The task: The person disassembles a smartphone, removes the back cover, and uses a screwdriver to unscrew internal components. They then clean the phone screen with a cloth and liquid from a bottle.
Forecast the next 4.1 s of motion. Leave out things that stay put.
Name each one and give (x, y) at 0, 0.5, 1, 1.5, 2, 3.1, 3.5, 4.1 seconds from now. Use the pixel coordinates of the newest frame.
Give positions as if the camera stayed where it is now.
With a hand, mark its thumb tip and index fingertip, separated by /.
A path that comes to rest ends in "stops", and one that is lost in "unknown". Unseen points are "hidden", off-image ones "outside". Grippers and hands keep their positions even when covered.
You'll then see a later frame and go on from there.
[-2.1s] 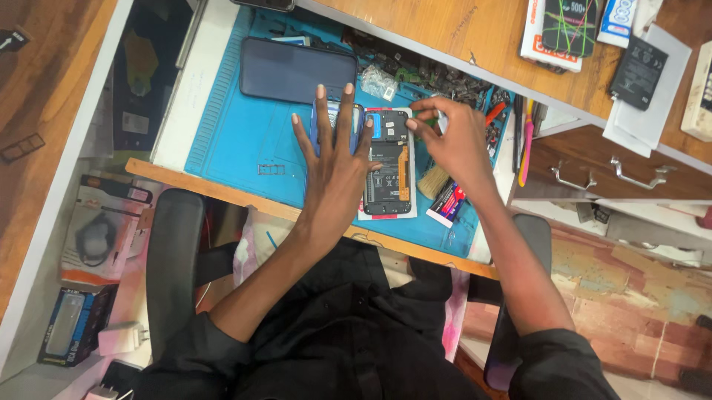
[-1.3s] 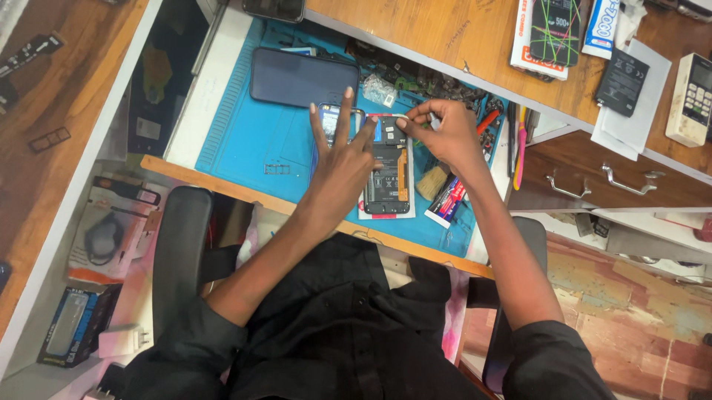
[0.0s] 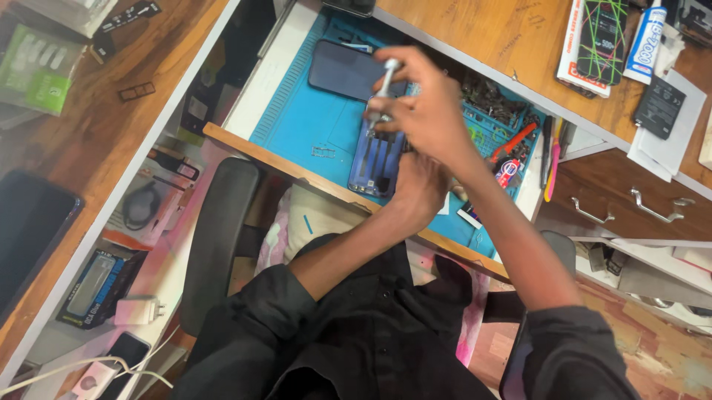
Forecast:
silver precision screwdriver: (384, 89) (353, 111) (358, 110) (482, 115) (491, 135) stops
left hand: (438, 180)/(439, 173) (436, 175)/(441, 153) (430, 183)/(427, 184) (452, 180)/(438, 134) (442, 167)/(439, 133) (432, 160)/(451, 135) (434, 164)/(451, 136) (434, 166)/(452, 135)
right hand: (378, 103)/(377, 56) (340, 124)/(346, 94) (347, 122)/(353, 90) (488, 112)/(501, 91) (493, 132)/(521, 116) (490, 134)/(528, 109) stops

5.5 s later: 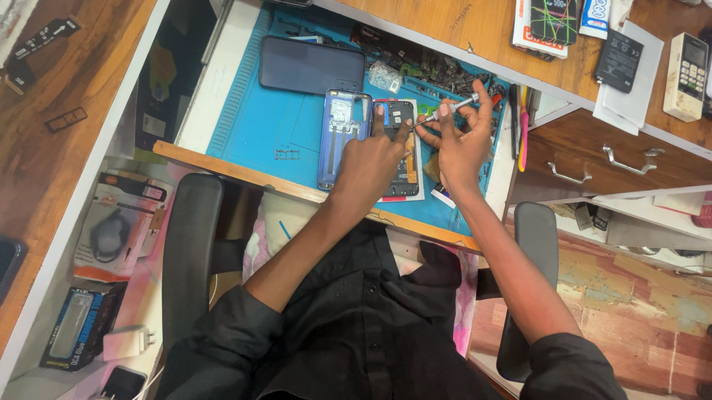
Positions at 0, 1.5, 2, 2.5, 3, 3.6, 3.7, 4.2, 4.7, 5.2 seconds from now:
silver precision screwdriver: (451, 109) (434, 106) (428, 106) (432, 103) (384, 63) (294, 106) (296, 106) (410, 76) (411, 101) (410, 98)
left hand: (407, 149)/(406, 117) (397, 147)/(395, 112) (401, 152)/(384, 114) (402, 151)/(384, 114) (398, 157)/(393, 142) (388, 160)/(384, 155) (389, 161)/(388, 150) (386, 145)/(367, 92) (384, 146)/(366, 96) (385, 147)/(366, 102)
right hand: (442, 106)/(476, 81) (424, 115)/(434, 80) (435, 118)/(432, 74) (421, 116)/(447, 71) (371, 75)/(409, 17) (291, 121)/(289, 72) (291, 119)/(290, 73) (408, 75)/(417, 47) (396, 103)/(427, 71) (394, 102)/(424, 70)

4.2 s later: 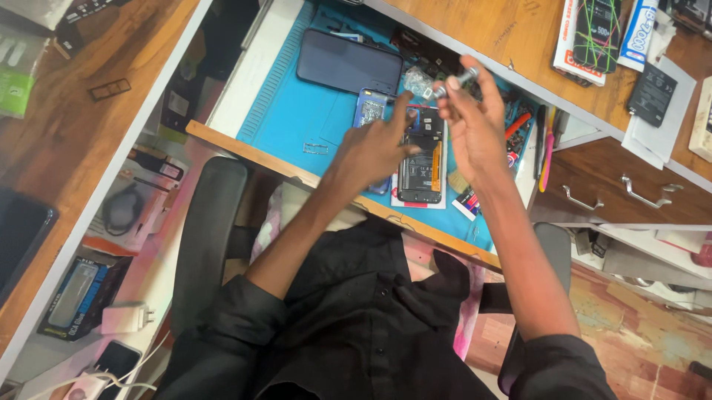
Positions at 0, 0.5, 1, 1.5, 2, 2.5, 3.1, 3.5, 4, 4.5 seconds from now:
silver precision screwdriver: (453, 84) (449, 110) (449, 107) (449, 107) (451, 106) (429, 111) (428, 111) (427, 113) (341, 102) (380, 89)
left hand: (418, 150)/(406, 95) (416, 151)/(406, 99) (417, 152)/(405, 105) (416, 151)/(404, 107) (417, 152)/(404, 108) (418, 151)/(405, 103) (415, 150)/(403, 99) (412, 152)/(413, 111) (420, 208)/(409, 207) (421, 198)/(416, 193)
right hand: (453, 84)/(463, 57) (435, 110)/(469, 82) (432, 108)/(467, 81) (431, 109)/(467, 80) (431, 109)/(471, 78) (435, 122)/(426, 88) (432, 121)/(430, 89) (428, 123)/(433, 87) (338, 115)/(344, 57) (376, 98)/(395, 50)

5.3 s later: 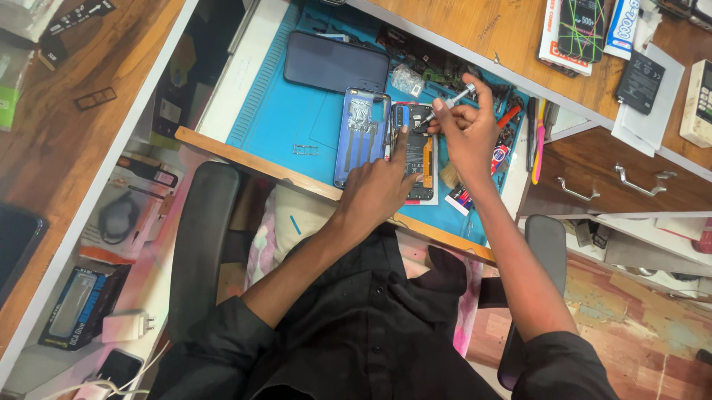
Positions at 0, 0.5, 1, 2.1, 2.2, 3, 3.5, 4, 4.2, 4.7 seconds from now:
silver precision screwdriver: (447, 104) (448, 106) (432, 117) stops
left hand: (418, 178)/(398, 128) (417, 180)/(399, 130) (418, 180)/(399, 128) (417, 180)/(397, 128) (418, 180)/(397, 129) (417, 180)/(397, 127) (417, 180)/(397, 127) (416, 177)/(403, 147) (413, 182)/(401, 183) (415, 191)/(401, 194)
right hand: (437, 104)/(464, 76) (434, 108)/(466, 74) (433, 126)/(438, 99) (439, 120)/(435, 95) (438, 123)/(430, 95) (445, 121)/(450, 87) (431, 122)/(431, 94) (429, 117)/(433, 91) (428, 117)/(432, 87) (431, 122)/(441, 87)

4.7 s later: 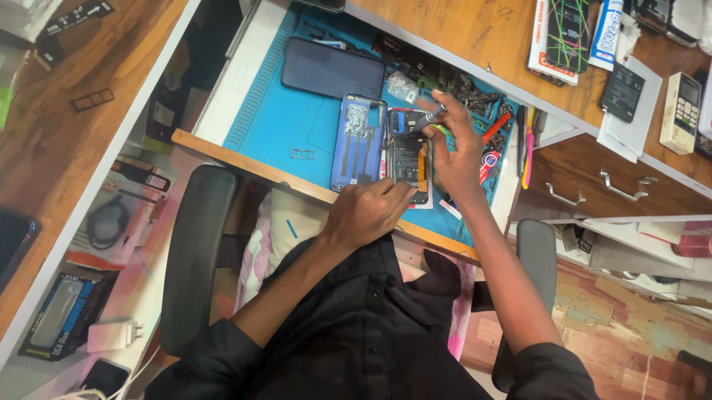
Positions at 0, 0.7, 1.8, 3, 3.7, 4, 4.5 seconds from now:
silver precision screwdriver: (426, 119) (312, 113) (427, 119) (423, 90) (426, 90) (425, 91) (420, 89)
left hand: (412, 195)/(398, 198) (403, 232)/(385, 229) (395, 147)/(393, 135) (389, 151)/(386, 146) stops
right hand: (426, 126)/(437, 92) (311, 131)/(313, 77) (430, 124)/(445, 89) (415, 93)/(445, 63) (417, 93)/(448, 62) (414, 94)/(447, 61) (407, 97)/(440, 56)

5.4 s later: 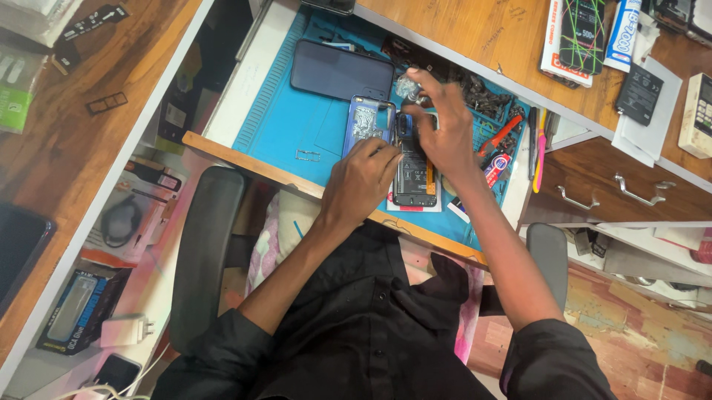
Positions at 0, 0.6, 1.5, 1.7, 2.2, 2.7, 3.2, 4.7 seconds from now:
silver precision screwdriver: (412, 93) (407, 90) (408, 89) (415, 88) (410, 92) (397, 91) (401, 91) (413, 90)
right hand: (410, 105)/(414, 68) (401, 105)/(407, 67) (412, 95)/(407, 60) (423, 97)/(413, 65) (420, 103)/(413, 64) (415, 96)/(391, 71) (408, 97)/(395, 68) (413, 108)/(415, 65)

